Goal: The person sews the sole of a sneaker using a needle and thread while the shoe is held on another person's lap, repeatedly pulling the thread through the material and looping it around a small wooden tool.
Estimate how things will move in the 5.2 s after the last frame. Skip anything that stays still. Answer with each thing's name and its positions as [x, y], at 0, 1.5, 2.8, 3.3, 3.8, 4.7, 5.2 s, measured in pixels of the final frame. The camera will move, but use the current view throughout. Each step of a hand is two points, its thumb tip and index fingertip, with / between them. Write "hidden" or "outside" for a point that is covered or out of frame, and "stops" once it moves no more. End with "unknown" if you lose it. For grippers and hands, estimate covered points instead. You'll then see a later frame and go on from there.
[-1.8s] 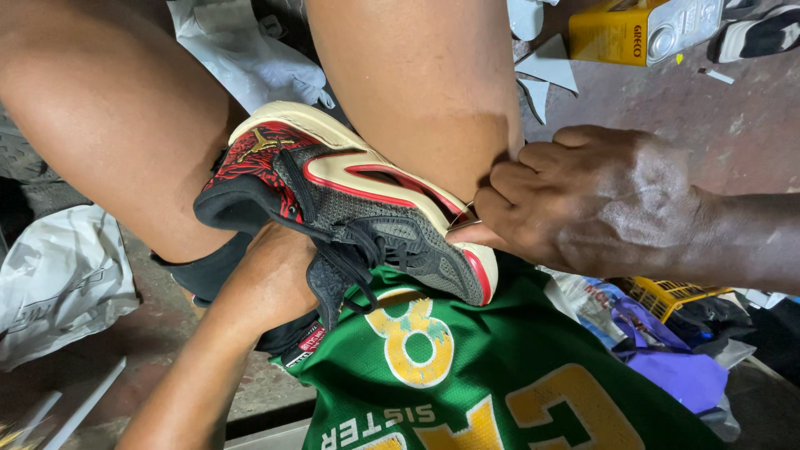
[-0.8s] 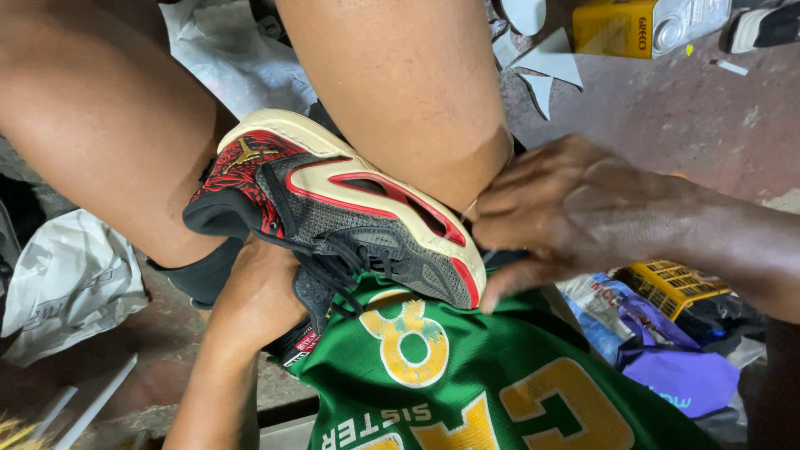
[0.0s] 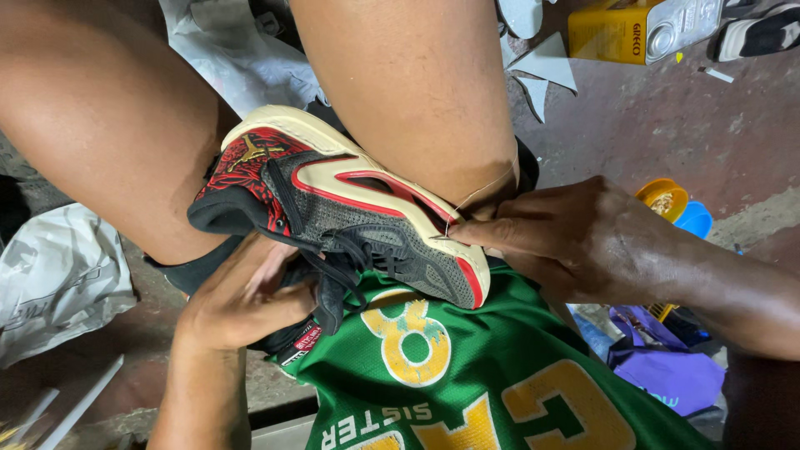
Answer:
black, red and cream sneaker: [340, 215] [335, 209] [360, 207] [339, 213] [349, 206] [344, 208] [335, 204]
white sewing thread: [472, 196] [472, 196] [161, 254] [482, 197] [497, 184] [501, 185] [499, 176]
left hand: [314, 300]/[325, 213] [375, 275]/[362, 208] [300, 279]/[285, 268] [253, 240]/[263, 246] [339, 250]/[351, 217] [347, 260]/[358, 219] [332, 268]/[334, 237]
right hand: [518, 263]/[460, 224] [488, 275]/[464, 229] [489, 262]/[477, 231] [491, 275]/[472, 242] [528, 277]/[484, 240] [482, 275]/[474, 249] [474, 256]/[452, 223]

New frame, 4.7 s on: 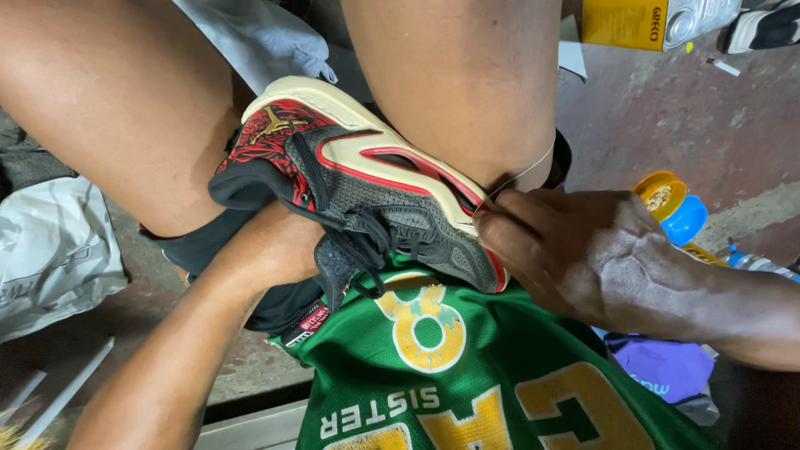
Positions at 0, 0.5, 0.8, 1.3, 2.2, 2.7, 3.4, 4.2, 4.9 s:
wooden-handled sewing awl: hidden hidden [471, 221] [482, 212] [477, 220] [650, 162] [672, 100] [629, 129] hidden
white sewing thread: [522, 171] [523, 160] [472, 210] [471, 199] [469, 217] [470, 215] [470, 212] [466, 217] [460, 222]
left hand: [360, 243]/[371, 203] [345, 251]/[348, 219] [346, 259]/[346, 217] [352, 250]/[356, 214] [352, 250]/[354, 193] [352, 245]/[356, 206] [287, 253]/[315, 206] [461, 232]/[451, 212] [448, 244]/[447, 231]
right hand: [508, 261]/[501, 233] [499, 241]/[478, 206] [510, 242]/[491, 202] [477, 227]/[545, 200] [538, 227]/[493, 210] [501, 237]/[489, 218] [533, 218]/[527, 191] [508, 244]/[517, 215] [512, 244]/[520, 230]

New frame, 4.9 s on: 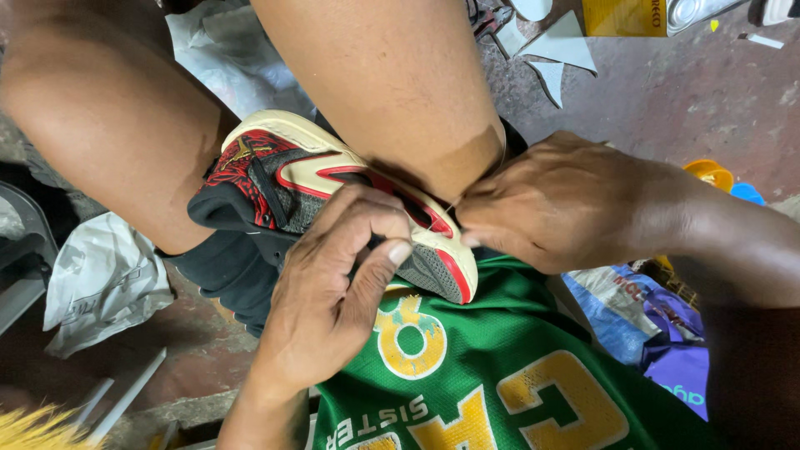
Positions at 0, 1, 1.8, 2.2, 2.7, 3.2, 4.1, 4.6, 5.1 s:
wooden-handled sewing awl: hidden hidden hidden hidden [540, 109] [516, 145] [462, 225] [467, 228] [462, 236]
white sewing thread: [431, 226] [400, 246] [451, 277] [416, 191] [424, 167] [418, 175] [239, 260] [272, 237] [357, 138]
left hand: [403, 247]/[400, 235] [382, 247]/[376, 163] [463, 302]/[400, 164] [471, 309]/[393, 154] [471, 294]/[375, 145] [464, 291]/[377, 148] [148, 277]/[139, 325] [223, 274]/[235, 252] [339, 262]/[310, 281]
right hand: [480, 245]/[492, 230] [468, 244]/[451, 209] [425, 256]/[423, 238] [517, 115]/[530, 116] [518, 80]/[511, 100] [483, 255]/[491, 242] [422, 251]/[424, 202] [427, 254]/[427, 205] [427, 260]/[425, 210]

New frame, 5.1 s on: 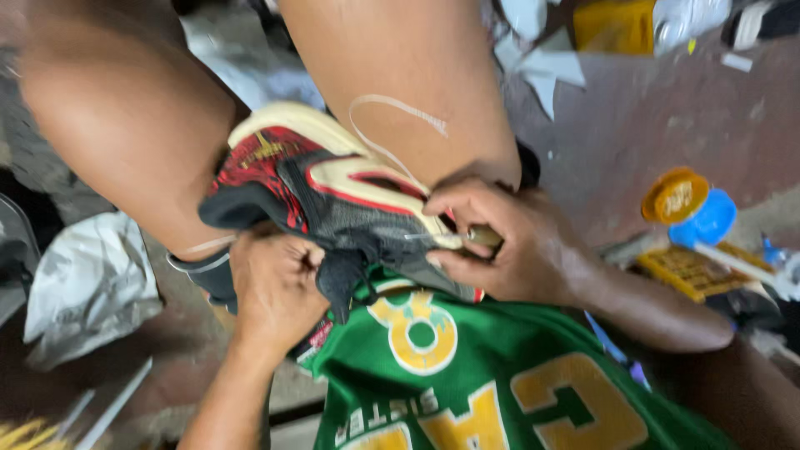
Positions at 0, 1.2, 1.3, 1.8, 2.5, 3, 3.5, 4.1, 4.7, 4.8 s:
wooden-handled sewing awl: [478, 236] [478, 238] [475, 238] [494, 239] [445, 212] [390, 213] [449, 208] [426, 167] [414, 216] [440, 218]
white sewing thread: [369, 131] [366, 118] [363, 118] [363, 114] [360, 108] [357, 111] [360, 109] [386, 144] [476, 64] [471, 62]
left hand: [347, 260]/[317, 278] [308, 255]/[298, 258] [308, 256]/[301, 257] [313, 253]/[311, 235] [296, 242]/[301, 229] [317, 245]/[338, 211] [313, 245]/[321, 232] [305, 241]/[313, 215] [320, 242]/[329, 208] [326, 245]/[329, 216]
right hand: [439, 259]/[441, 209] [441, 263]/[438, 210] [439, 263]/[439, 210] [477, 283]/[454, 173] [459, 221]/[446, 200] [432, 204]/[361, 156] [462, 208]/[419, 185] [494, 121]/[450, 100] [445, 188]/[392, 164] [466, 195]/[427, 181]

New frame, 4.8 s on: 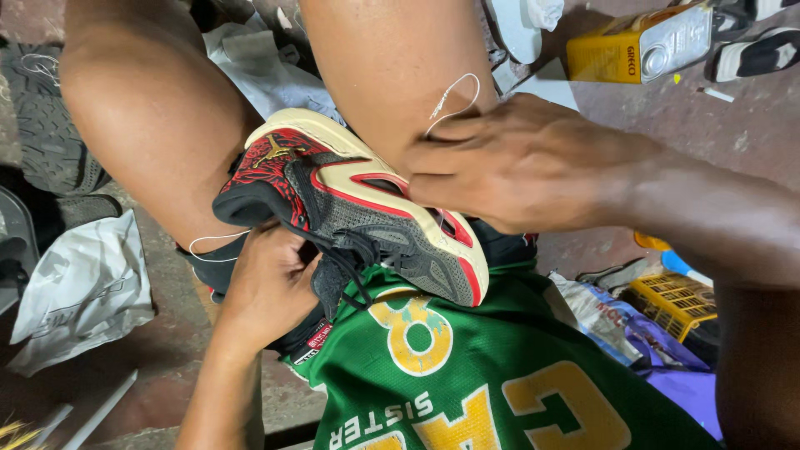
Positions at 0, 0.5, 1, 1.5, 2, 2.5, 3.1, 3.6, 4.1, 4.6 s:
black, red and cream sneaker: [352, 214] [346, 213] [340, 207] [320, 203] [364, 203] [344, 210] [330, 210] [324, 208] [328, 203] [337, 203]
wooden-handled sewing awl: [438, 220] [561, 229] [433, 223] [385, 177] [587, 114] [436, 236] [433, 235] [427, 217] [421, 217] hidden
white sewing thread: [462, 82] [493, 242] [207, 242] [199, 248] [485, 148] stops
left hand: [332, 249]/[336, 223] [346, 260]/[345, 228] [337, 256]/[317, 260] [339, 254]/[321, 249] [330, 295]/[352, 219] [377, 243]/[379, 223] [377, 238]/[371, 217] [383, 232]/[377, 211] [391, 235]/[369, 247] [395, 232]/[363, 255]
right hand: [461, 199]/[426, 187] [526, 257]/[532, 237] [385, 240]/[413, 237] [328, 184]/[362, 188] [570, 124]/[536, 128] [484, 264]/[446, 226] [485, 262]/[440, 221] [517, 250]/[456, 208] [484, 262]/[448, 208] [443, 247]/[431, 208]

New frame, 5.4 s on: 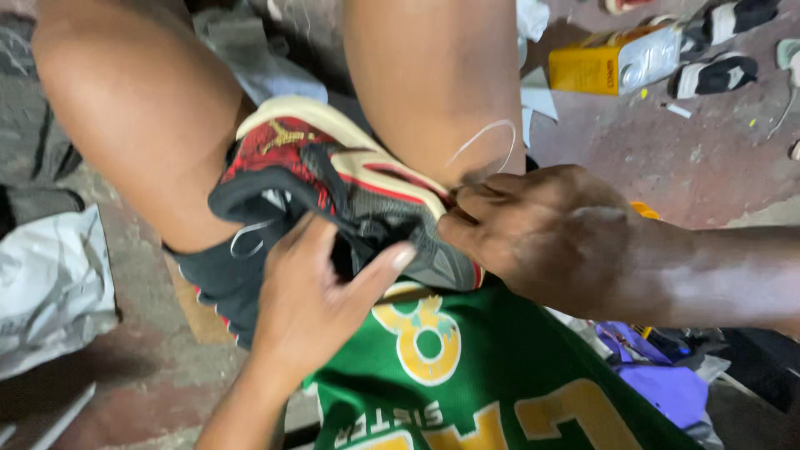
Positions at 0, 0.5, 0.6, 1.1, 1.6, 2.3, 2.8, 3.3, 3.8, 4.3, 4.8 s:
black, red and cream sneaker: [352, 200] [369, 201] [370, 197] [370, 203] [373, 195] [350, 204] [351, 202] [348, 202] [348, 203] [347, 195] [347, 194]
white sewing thread: [506, 148] [270, 244] [521, 138] [332, 260] [519, 130] [507, 147] [509, 143] [505, 139] [508, 144] [511, 142] [510, 137]
left hand: [392, 241]/[361, 230] [168, 280]/[175, 251] [333, 258]/[329, 227] [253, 249]/[275, 269] [290, 228]/[300, 227] [324, 246]/[346, 208] [321, 249]/[340, 217] [330, 249]/[344, 225] [322, 249]/[335, 231] [346, 247]/[363, 201] [334, 240]/[357, 202]
right hand: [485, 234]/[465, 219] [498, 230]/[490, 223] [501, 226]/[493, 221] [491, 235]/[477, 219] [490, 231]/[486, 215] [504, 243]/[477, 217] [493, 261]/[482, 214] [492, 240]/[477, 223] [518, 266]/[477, 235] [488, 262]/[466, 223] [479, 248]/[463, 214]

